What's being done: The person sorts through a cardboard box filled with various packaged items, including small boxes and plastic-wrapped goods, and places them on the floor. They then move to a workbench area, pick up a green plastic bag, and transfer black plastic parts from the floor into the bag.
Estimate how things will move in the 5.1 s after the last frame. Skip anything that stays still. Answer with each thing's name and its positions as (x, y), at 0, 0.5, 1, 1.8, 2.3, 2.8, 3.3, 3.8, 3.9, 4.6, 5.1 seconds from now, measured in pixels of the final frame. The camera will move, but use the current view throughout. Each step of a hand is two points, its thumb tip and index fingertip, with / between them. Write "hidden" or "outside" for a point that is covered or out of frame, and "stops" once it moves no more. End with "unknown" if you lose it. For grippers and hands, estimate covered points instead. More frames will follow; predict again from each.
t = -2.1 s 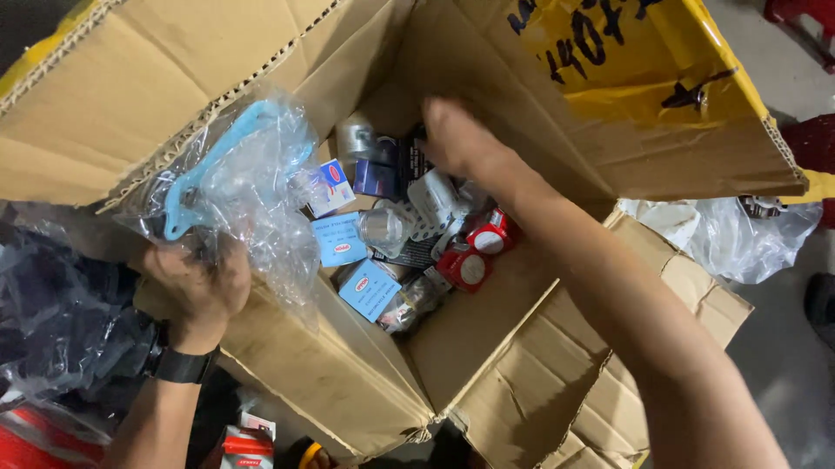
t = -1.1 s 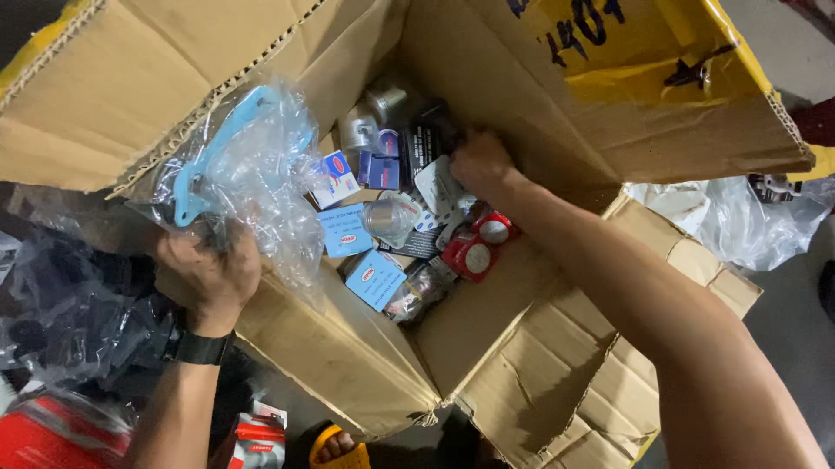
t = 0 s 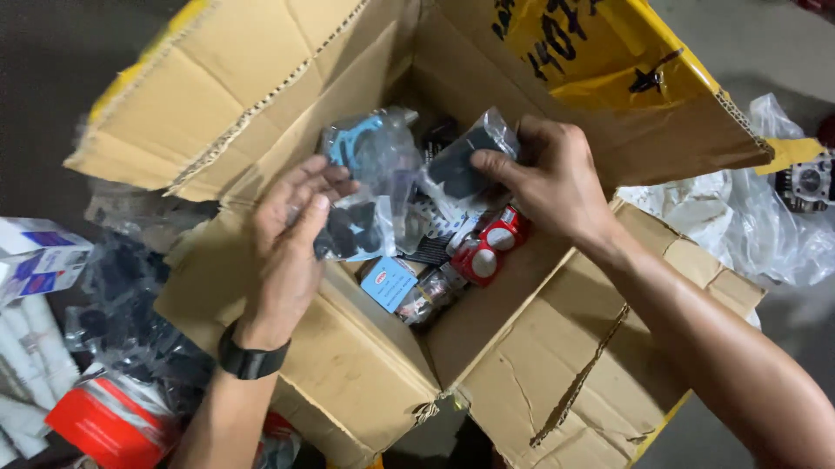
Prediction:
clear bag with blue gasket: (372, 154) (372, 154) (372, 154) (405, 151) (420, 89) (401, 107) (412, 120) stops
black part in clear packet: (355, 229) (343, 272) (353, 242) (305, 249) (307, 246) (304, 244) (301, 246) (291, 251) (292, 249) stops
flat black part in clear packet: (466, 164) (368, 254) (363, 239) (315, 252) (316, 249) (313, 247) (310, 249) (300, 254) (302, 252) stops
small red box with round window: (504, 233) (504, 233) (504, 233) (504, 233) (504, 233) (504, 233) (481, 205) (455, 173) (463, 177) stops
small red box with round window: (478, 262) (478, 262) (478, 262) (478, 262) (478, 262) (478, 262) (478, 262) (478, 262) (475, 284) (489, 196) (489, 196)
left hand: (328, 198)/(325, 162) (290, 226)/(325, 192) (359, 265)/(359, 251) (310, 244)/(303, 218) (314, 243)/(306, 217) (309, 244)/(304, 215) (308, 243)/(302, 215) (306, 243)/(295, 213) (308, 242)/(296, 214) stops
right hand: (479, 165)/(496, 161) (395, 239)/(393, 233) (371, 232)/(382, 217) (452, 118)/(468, 114) (446, 104)/(438, 56) (416, 129)/(406, 67) (487, 254)/(483, 238) (455, 222)/(464, 206) (449, 273)/(464, 246) (457, 257)/(444, 239) (464, 236)/(463, 233)

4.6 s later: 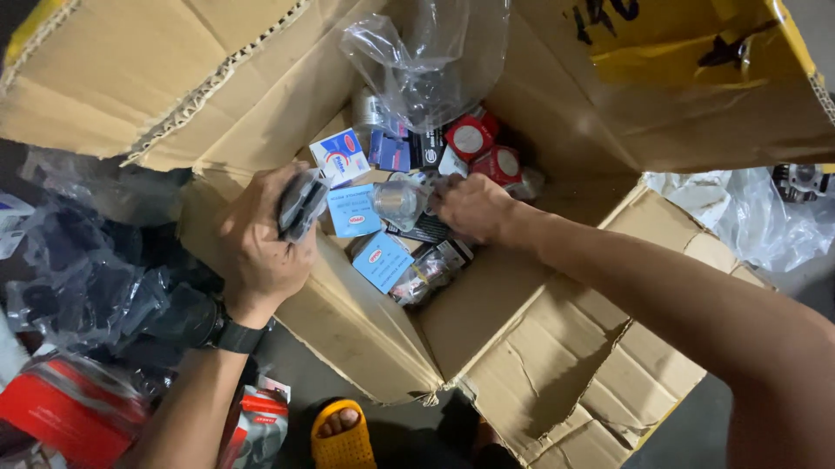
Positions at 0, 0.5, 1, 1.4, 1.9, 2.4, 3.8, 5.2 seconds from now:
black part in clear packet: (298, 205) (302, 203) (309, 207) (307, 205) (306, 207) (305, 205) (310, 205) (251, 199)
flat black part in clear packet: (308, 208) (312, 206) (319, 210) (317, 208) (316, 211) (314, 209) (320, 210) (264, 201)
light blue box: (382, 261) (382, 261) (382, 261) (382, 261) (382, 261) (382, 261) (411, 252) (401, 265)
white box with blue pattern: (442, 194) (442, 192) (522, 190) stops
left hand: (312, 198)/(301, 163) (317, 193)/(305, 167) (321, 196)/(311, 170) (319, 196)/(308, 170) (321, 195)/(311, 169) (320, 198)/(311, 165) (325, 200)/(314, 168) (282, 184)/(281, 171)
right hand: (464, 227)/(451, 206) (472, 204)/(470, 201) (458, 224)/(451, 220) (450, 223)/(443, 216) (473, 226)/(474, 226) (463, 269)/(456, 256) (425, 265)/(399, 217) unknown

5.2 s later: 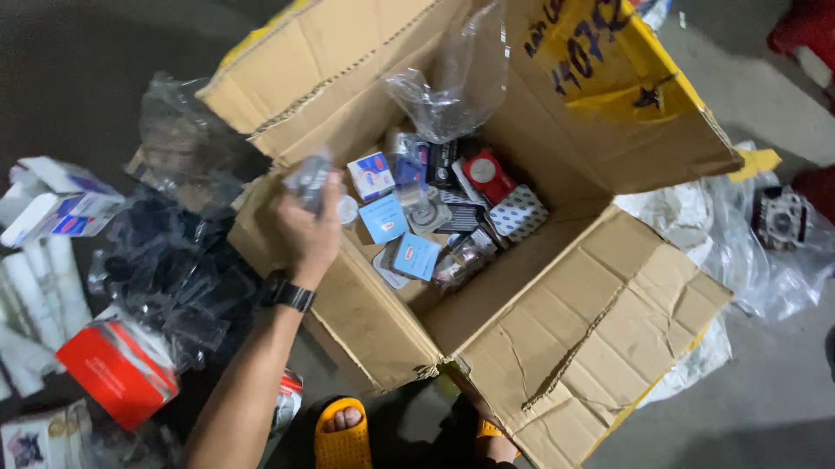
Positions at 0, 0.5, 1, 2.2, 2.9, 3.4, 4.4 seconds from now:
black part in clear packet: (305, 182) (340, 184) (333, 180) (332, 178) (333, 177) (338, 175) (358, 171)
flat black part in clear packet: (314, 185) (348, 187) (342, 184) (340, 183) (340, 182) (346, 180) (364, 175)
light blue box: (384, 219) (384, 219) (384, 219) (388, 200) (488, 116) (485, 137) (485, 137)
white square blister pack: (390, 270) (390, 270) (390, 270) (390, 270) (390, 270) (409, 265) (502, 188)
large cardboard box: (446, 221) (446, 221) (446, 221) (446, 221) (446, 221) (446, 221) (451, 203)
left hand: (330, 173)/(329, 165) (349, 188)/(336, 164) (356, 176)/(343, 157) (352, 174)/(340, 158) (355, 173)/(342, 158) (357, 172)/(343, 156) (370, 171)/(357, 155)

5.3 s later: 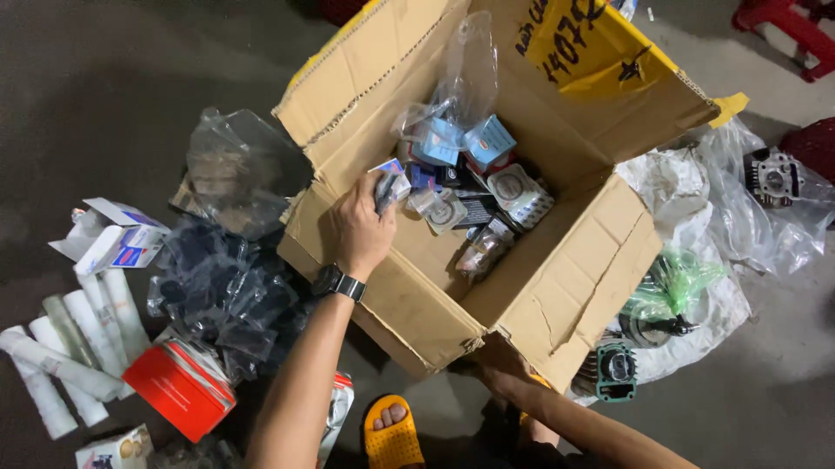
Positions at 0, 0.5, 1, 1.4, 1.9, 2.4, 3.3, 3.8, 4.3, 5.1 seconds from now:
black part in clear packet: (385, 190) (375, 186) (364, 184) (363, 187) (367, 192) (369, 184) (396, 238) (405, 271) (257, 323) (163, 270)
flat black part in clear packet: (393, 193) (383, 189) (372, 188) (370, 191) (373, 196) (376, 186) (403, 239) (412, 271) (264, 324) (171, 269)
yellow plastic bag of parts: (467, 391) (456, 422) (536, 322) (478, 221) (418, 246) (414, 256) stops
left hand: (390, 193)/(380, 170) (387, 188)/(374, 166) (382, 179)/(372, 165) (381, 182)/(370, 170) (379, 185)/(367, 168) (379, 185)/(367, 166) (421, 249)/(422, 231) (423, 303)/(418, 273) (289, 326)/(290, 307) (178, 283)/(144, 276)
right hand: (471, 355)/(472, 334) (462, 444)/(459, 390) (549, 387)/(523, 290) (457, 237)/(459, 207) (409, 275)/(412, 227) (521, 246)/(514, 216) (410, 240)/(396, 195) (418, 275)/(412, 254) (257, 275)/(252, 252) (226, 290)/(224, 288)

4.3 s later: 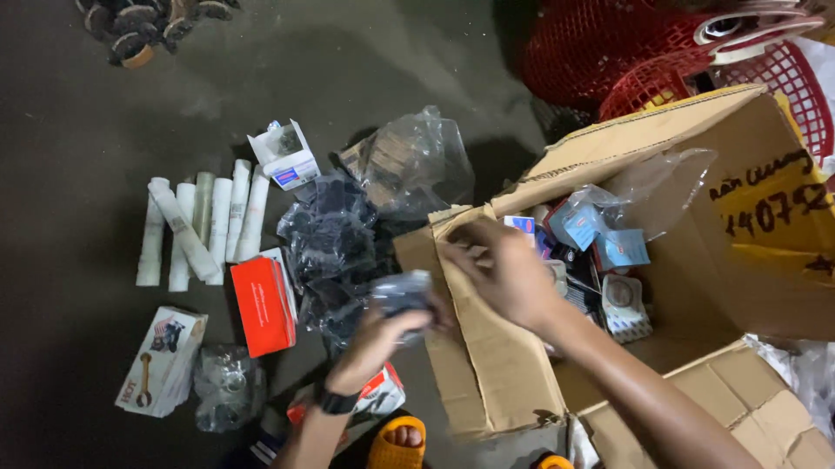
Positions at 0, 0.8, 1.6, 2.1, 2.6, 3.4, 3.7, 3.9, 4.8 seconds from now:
black part in clear packet: (398, 297) (313, 212) hidden hidden hidden hidden hidden hidden hidden
flat black part in clear packet: (403, 301) (318, 214) hidden hidden hidden hidden hidden hidden hidden
left hand: (424, 314)/(428, 299) (319, 228)/(297, 209) (672, 253)/(685, 219) outside outside unknown
right hand: (446, 262)/(447, 242) (354, 254)/(351, 251) (664, 254)/(641, 244) outside unknown

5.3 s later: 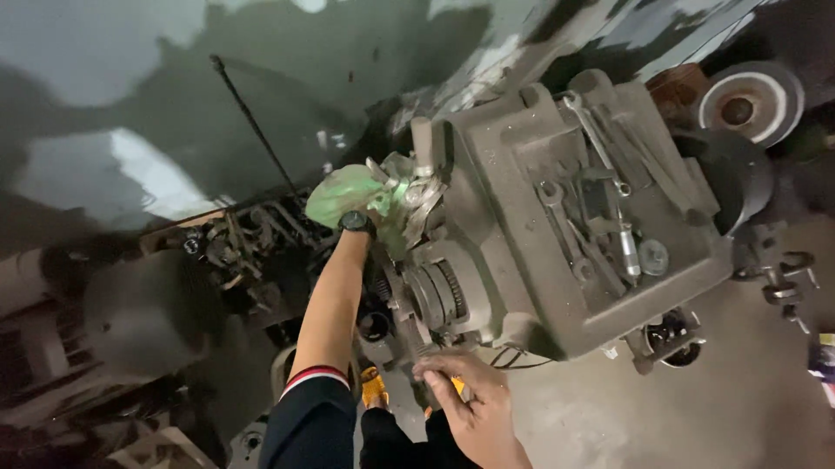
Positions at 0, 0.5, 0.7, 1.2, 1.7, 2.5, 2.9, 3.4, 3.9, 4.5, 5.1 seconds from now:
green plastic bag: hidden hidden hidden (462, 187) (616, 159) (600, 347) (599, 467) outside outside outside outside
left hand: (390, 208)/(387, 199) (409, 207)/(410, 194) (414, 205)/(417, 191) (447, 178)/(450, 173) (626, 183)/(591, 83) (570, 286)/(565, 275) outside/(578, 466) outside outside outside/(546, 425) outside
right hand: (432, 370)/(426, 365) (437, 347)/(434, 344) (446, 332)/(443, 328) (499, 310)/(491, 303) (559, 192)/(557, 176) (684, 352)/(688, 333) outside/(635, 467) outside outside outside outside

